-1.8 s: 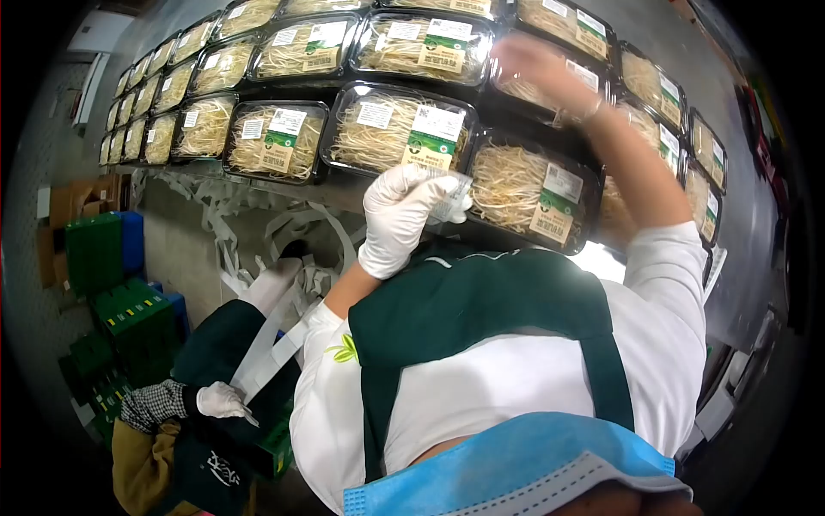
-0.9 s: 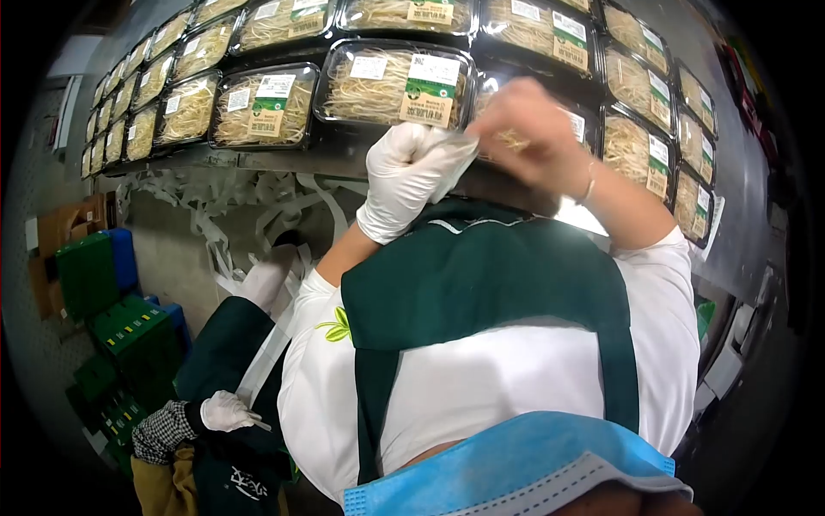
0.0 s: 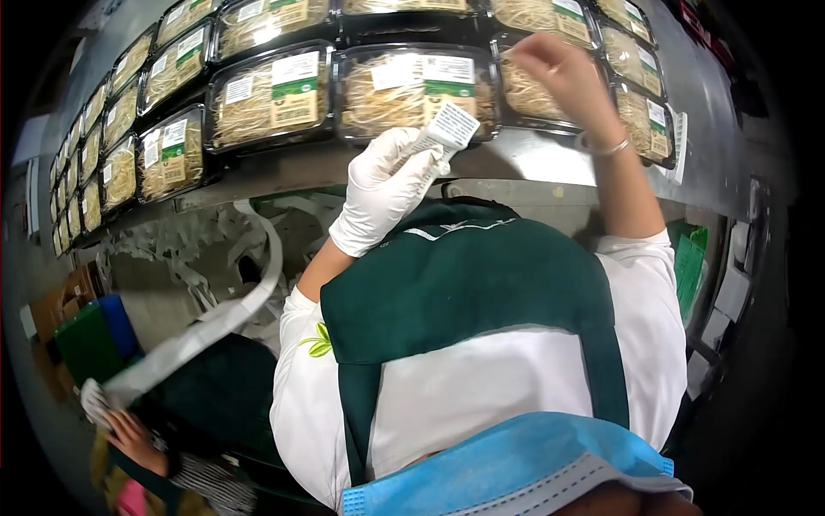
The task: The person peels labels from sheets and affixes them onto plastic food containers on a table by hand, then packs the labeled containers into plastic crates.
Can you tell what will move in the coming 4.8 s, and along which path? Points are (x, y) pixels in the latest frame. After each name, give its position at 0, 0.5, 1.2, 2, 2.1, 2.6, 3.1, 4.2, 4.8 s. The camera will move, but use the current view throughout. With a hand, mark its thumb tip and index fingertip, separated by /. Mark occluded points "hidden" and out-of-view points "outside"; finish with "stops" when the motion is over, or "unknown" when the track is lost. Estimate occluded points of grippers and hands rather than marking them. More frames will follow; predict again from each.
white label backing strip: (434, 150) (553, 172) (525, 124) (499, 95) (493, 99) (517, 87) (573, 106) (613, 148) (602, 175)
small white printed label: (454, 125) (578, 56) (544, 65) stops
small white printed label: hidden hidden (475, 117) outside outside outside outside hidden hidden
left hand: (433, 159)/(434, 139) (555, 165)/(560, 155) (535, 121)/(534, 116) (514, 100)/(509, 85) (493, 99)/(495, 86) (521, 81)/(513, 76) (576, 111)/(574, 93) (609, 138)/(609, 137) (604, 175)/(603, 172)
right hand: (515, 58)/(515, 52) (592, 61)/(586, 57) (562, 76)/(557, 63) outside outside (549, 87)/(508, 53) outside (637, 115)/(625, 91) (626, 169)/(617, 145)

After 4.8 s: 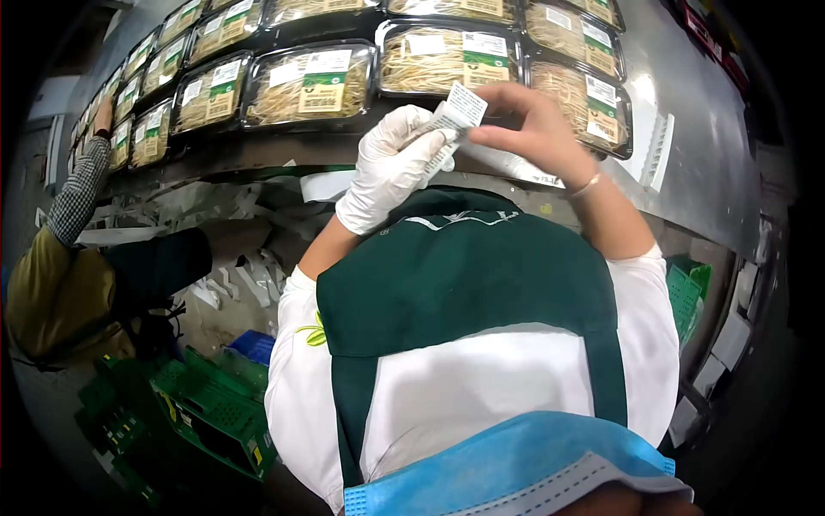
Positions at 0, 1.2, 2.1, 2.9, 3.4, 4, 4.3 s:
white label backing strip: (441, 135) (267, 183) hidden hidden hidden hidden hidden
mostly empty green sticker sheet: hidden hidden (683, 117) (255, 293) (216, 293) (232, 266) (244, 248)
left hand: (443, 135)/(445, 132) (255, 159)/(259, 163) (620, 146)/(601, 18) (207, 303)/(205, 295) (195, 299)/(191, 295) (193, 276)/(191, 274) (216, 243)/(211, 244)
right hand: (478, 126)/(477, 103) (534, 116)/(548, 102) (726, 196)/(719, 191) (278, 177)/(260, 142) (232, 256)/(207, 222) (253, 192)/(277, 195) (249, 200)/(213, 190)

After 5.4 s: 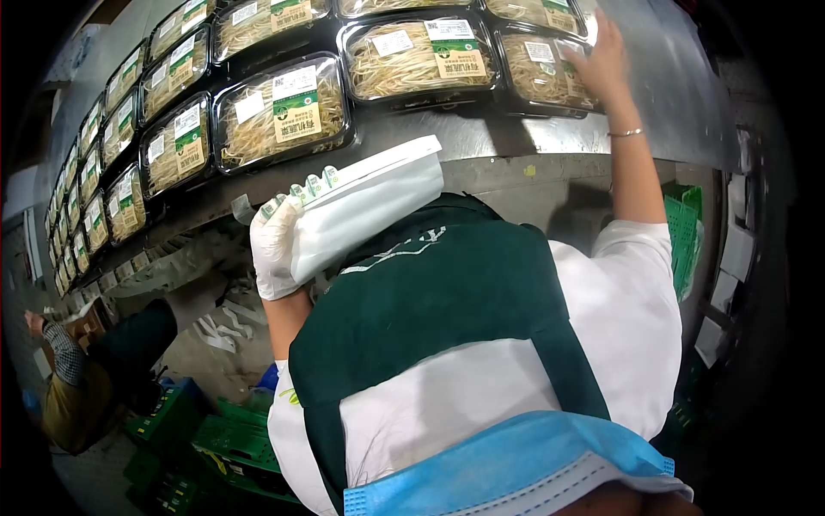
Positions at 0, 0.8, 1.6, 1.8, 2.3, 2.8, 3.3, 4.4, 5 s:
mostly empty green sticker sheet: (365, 204) (342, 187) (280, 204) (230, 243) (202, 306) (253, 229) (258, 220) (232, 262) (235, 245)
left hand: (294, 199)/(293, 200) (272, 208)/(270, 207) (237, 241)/(230, 229) (203, 250)/(202, 250) (181, 294)/(184, 286) (187, 233)/(201, 225) (198, 228)/(208, 225) (202, 266)/(209, 259) (210, 256)/(213, 251)
right hand: (563, 38)/(589, 4) outside outside (195, 200)/(171, 180) (186, 282)/(172, 281) (247, 142)/(218, 141) outside (256, 89)/(248, 52) (228, 30)/(237, 5)

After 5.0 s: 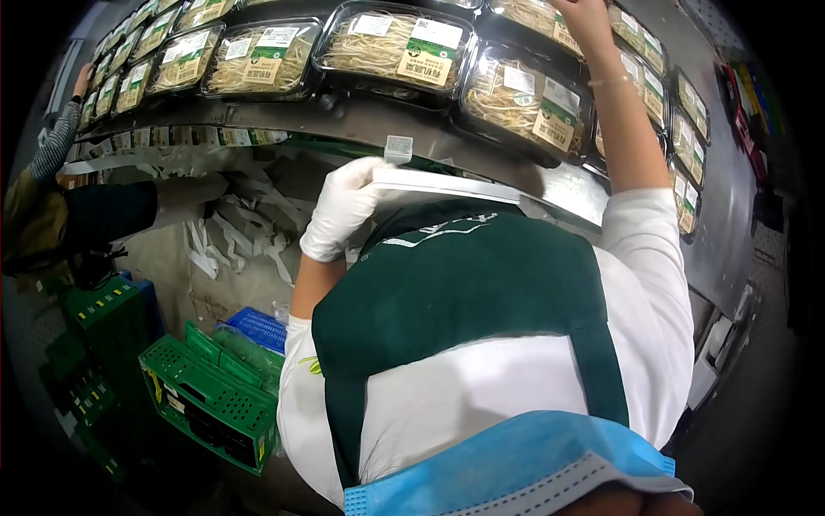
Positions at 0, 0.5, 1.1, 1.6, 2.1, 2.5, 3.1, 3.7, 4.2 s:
mostly empty green sticker sheet: (438, 191) (358, 219) (276, 288) hidden hidden hidden hidden hidden hidden
left hand: (394, 183)/(395, 178) (321, 220)/(324, 222) (246, 286)/(248, 283) (215, 317)/(217, 307) (204, 358)/(204, 355) (157, 385)/(155, 390) (141, 366)/(148, 370) (132, 375)/(135, 377) (100, 300)/(101, 300)
right hand: (537, 4)/outside outside outside (146, 243)/(139, 239) (139, 274)/(137, 270) (135, 290)/(135, 287) (142, 292)/(144, 285) (113, 264)/(115, 258) (84, 199)/(87, 193)

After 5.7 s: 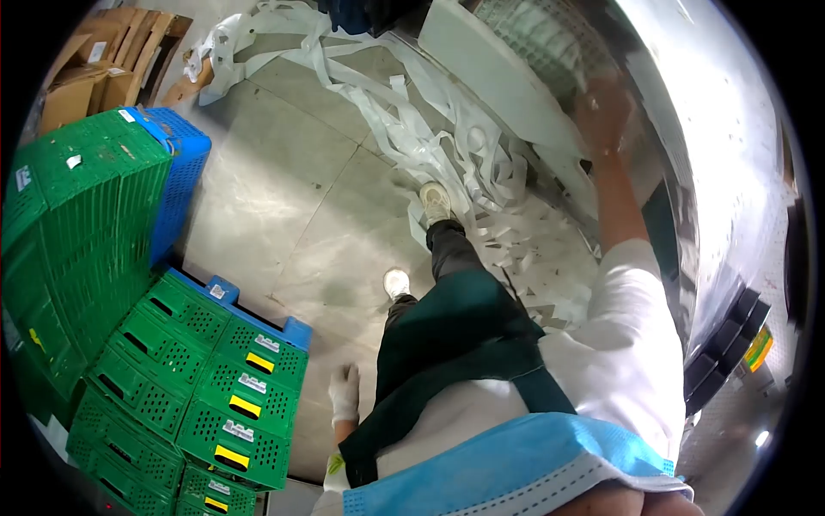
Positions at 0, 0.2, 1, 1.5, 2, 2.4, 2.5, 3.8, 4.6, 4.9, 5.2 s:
full green sticker sheet: (541, 45) (527, 228) (570, 512) (607, 506) (640, 472) (659, 461) (662, 458) (673, 446) (672, 446) (673, 441) (673, 426)
left hand: (355, 367)/(350, 364) (397, 341)/(360, 306) outside (624, 505)/(631, 500) (655, 465)/(659, 465) (673, 456)/(674, 455) (675, 453)/(676, 452) (679, 450)/(678, 451) (679, 453)/(681, 450) (680, 449)/(683, 445) (682, 438)/(684, 434)
right hand: (580, 95)/(587, 86) (582, 270)/(591, 271) (587, 515)/(608, 511) (606, 510)/(614, 509) (632, 480)/(637, 477) (653, 467)/(656, 465) (656, 465)/(660, 462) (675, 454)/(676, 453) (678, 453)/(683, 454) (679, 448)/(681, 449) (690, 438)/(690, 435)

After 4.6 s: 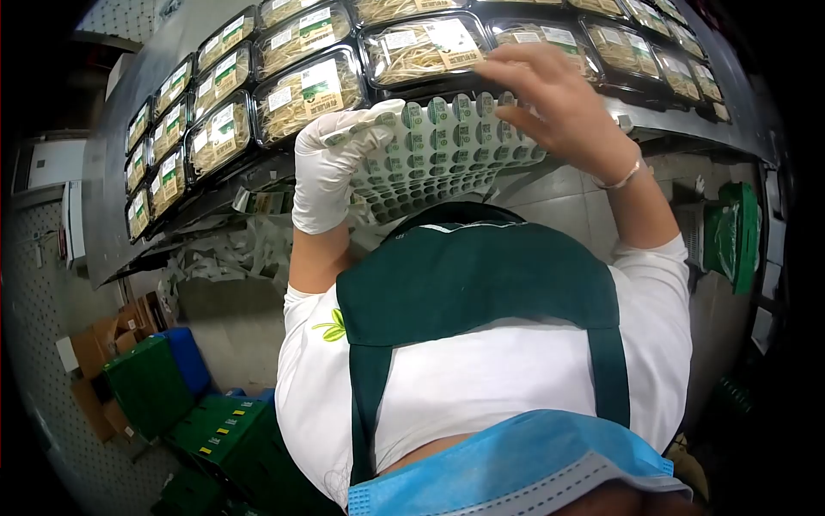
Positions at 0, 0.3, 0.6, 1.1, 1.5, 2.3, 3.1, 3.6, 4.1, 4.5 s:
full green sticker sheet: (445, 152) (418, 150) (422, 132) (426, 112) (412, 118) (402, 141) (377, 112) (408, 99) (390, 143) (363, 178)
left hand: (379, 133)/(372, 116) (358, 133)/(353, 117) (358, 122)/(357, 111) (355, 114)/(353, 103) (347, 132)/(340, 125) (338, 171)/(328, 167) (357, 94)/(355, 86) (360, 87)/(365, 78) (332, 145)/(331, 143) (308, 178)/(305, 175)
right hand: (501, 108)/(485, 71) (473, 104)/(460, 96) (621, 36)/(617, 36) (624, 13)/(630, 10) outside outside (387, 70)/(373, 62) (431, 84)/(414, 75) outside (523, 47)/(537, 40)

